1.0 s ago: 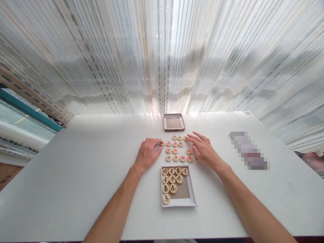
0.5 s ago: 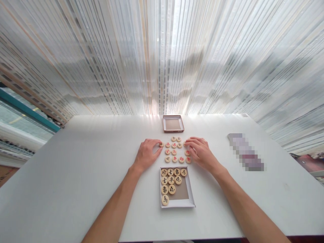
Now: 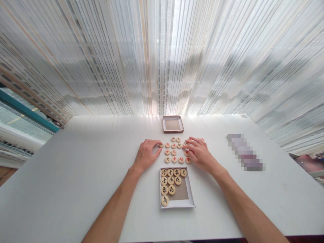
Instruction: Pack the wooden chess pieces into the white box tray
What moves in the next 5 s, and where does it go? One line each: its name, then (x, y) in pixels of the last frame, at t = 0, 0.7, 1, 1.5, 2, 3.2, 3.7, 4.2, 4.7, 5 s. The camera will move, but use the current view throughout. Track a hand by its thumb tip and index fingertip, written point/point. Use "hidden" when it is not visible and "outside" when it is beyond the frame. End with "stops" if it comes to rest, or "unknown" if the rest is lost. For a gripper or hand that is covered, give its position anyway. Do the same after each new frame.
round wooden chess piece with black character: (184, 145) (185, 145) (190, 139) (176, 154) (177, 157) (184, 155) (186, 154) (184, 156) (184, 166) (185, 167)
left hand: (160, 148)/(162, 143) (161, 148)/(162, 143) (160, 145)/(161, 143) (176, 151)/(177, 152) (177, 154)/(179, 152) (171, 154)/(172, 154) (167, 167)/(165, 168) (166, 170)/(165, 171) stops
right hand: (190, 150)/(182, 148) (191, 150)/(184, 149) (195, 147)/(187, 143) (183, 164)/(171, 160) (181, 162)/(176, 154) (184, 156)/(186, 154) (186, 154)/(188, 153) (184, 158)/(182, 155) (184, 167)/(186, 167) (185, 165)/(186, 168)

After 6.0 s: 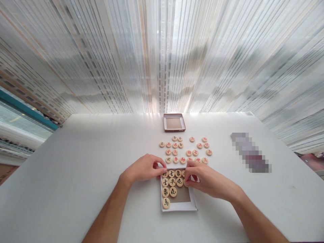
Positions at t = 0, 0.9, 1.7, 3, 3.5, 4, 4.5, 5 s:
round wooden chess piece with black character: (175, 138) (175, 138) (175, 138) (174, 133) (176, 154) (178, 159) stops
left hand: (167, 171)/(166, 172) (167, 171)/(166, 172) (161, 147)/(163, 146) (157, 145)/(160, 143) (169, 156)/(172, 154) (176, 163)/(177, 158) (176, 162)/(176, 155) (176, 162)/(176, 155)
right hand: (187, 182)/(189, 186) (187, 184)/(193, 184) (190, 156)/(186, 154) (174, 136)/(171, 132) (177, 156)/(175, 153) (182, 158)/(176, 155) (181, 162)/(175, 153) (181, 162)/(177, 153)

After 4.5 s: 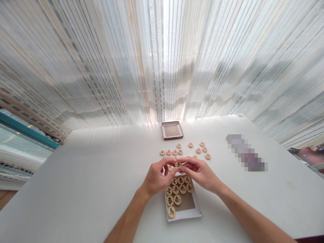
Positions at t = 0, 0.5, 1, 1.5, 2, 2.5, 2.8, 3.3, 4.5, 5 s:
left hand: (177, 169)/(177, 162) (177, 169)/(177, 162) (177, 169)/(177, 162) (177, 168)/(178, 162) (179, 171)/(182, 164) (179, 171)/(182, 163) (179, 170)/(181, 163) (180, 171)/(183, 164) (165, 158)/(167, 156) (171, 167)/(169, 169)
right hand: (182, 169)/(176, 160) (182, 168)/(177, 160) (182, 167)/(178, 160) (183, 165)/(178, 160) (181, 167)/(181, 165) stops

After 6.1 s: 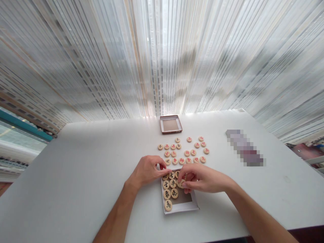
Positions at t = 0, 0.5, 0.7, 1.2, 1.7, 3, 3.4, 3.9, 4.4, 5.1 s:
round wooden chess piece with black character: (182, 183) (182, 197) (182, 197) (181, 195) (181, 193) stops
left hand: (171, 170)/(165, 170) (172, 171)/(164, 171) (171, 170)/(164, 171) (171, 170)/(164, 171) (171, 170)/(164, 172) (171, 170)/(164, 171) (170, 169)/(164, 170) (159, 150)/(161, 147) (161, 149)/(161, 144) (160, 151)/(161, 148)
right hand: (184, 184)/(181, 185) (186, 198)/(183, 199) (186, 199)/(183, 200) (189, 199)/(189, 200) (193, 195)/(187, 197) (188, 194)/(188, 188) (187, 191)/(188, 187) (184, 174)/(186, 179) (180, 175)/(179, 178) (180, 171)/(179, 174)

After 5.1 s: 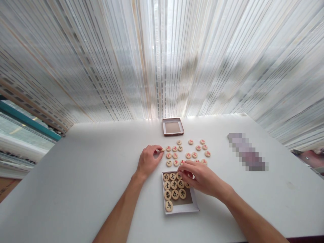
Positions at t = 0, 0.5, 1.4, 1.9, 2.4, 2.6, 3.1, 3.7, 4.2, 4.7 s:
round wooden chess piece with black character: (163, 150) (177, 164) (178, 169) (179, 166) (175, 167) (175, 166) (178, 168) (180, 165) (180, 162) (182, 160)
left hand: (162, 152)/(163, 150) (178, 166)/(178, 163) (177, 166)/(179, 166) (177, 170)/(179, 164) (181, 172)/(177, 168) (181, 171)/(178, 169) (177, 165)/(179, 166) (178, 169)/(180, 162) (176, 166)/(176, 162) (169, 173)/(166, 173)
right hand: (182, 172)/(181, 175) (181, 172)/(175, 163) (180, 174)/(176, 167) (180, 171)/(178, 165) (179, 173)/(176, 169) (179, 175)/(176, 169) (179, 174)/(177, 167) (183, 170)/(179, 163) (183, 168)/(181, 162) (184, 162)/(185, 159)

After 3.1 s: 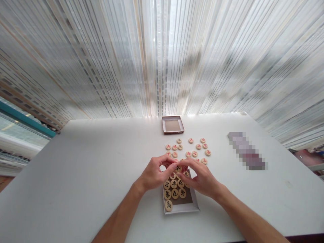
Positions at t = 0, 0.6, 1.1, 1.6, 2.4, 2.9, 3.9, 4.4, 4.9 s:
round wooden chess piece with black character: (178, 168) (180, 164) (181, 161) (183, 159) (178, 171) (175, 195) (175, 204) stops
left hand: (178, 165)/(180, 166) (179, 169)/(181, 161) (177, 165)/(177, 162) (169, 173)/(166, 172) (168, 172)/(166, 174) stops
right hand: (180, 174)/(178, 167) (183, 170)/(180, 163) (184, 167)/(182, 161) (185, 162)/(186, 158) (181, 175)/(177, 174) (180, 196)/(177, 195) (181, 204)/(176, 207) (179, 202)/(176, 209) (186, 160)/(183, 159)

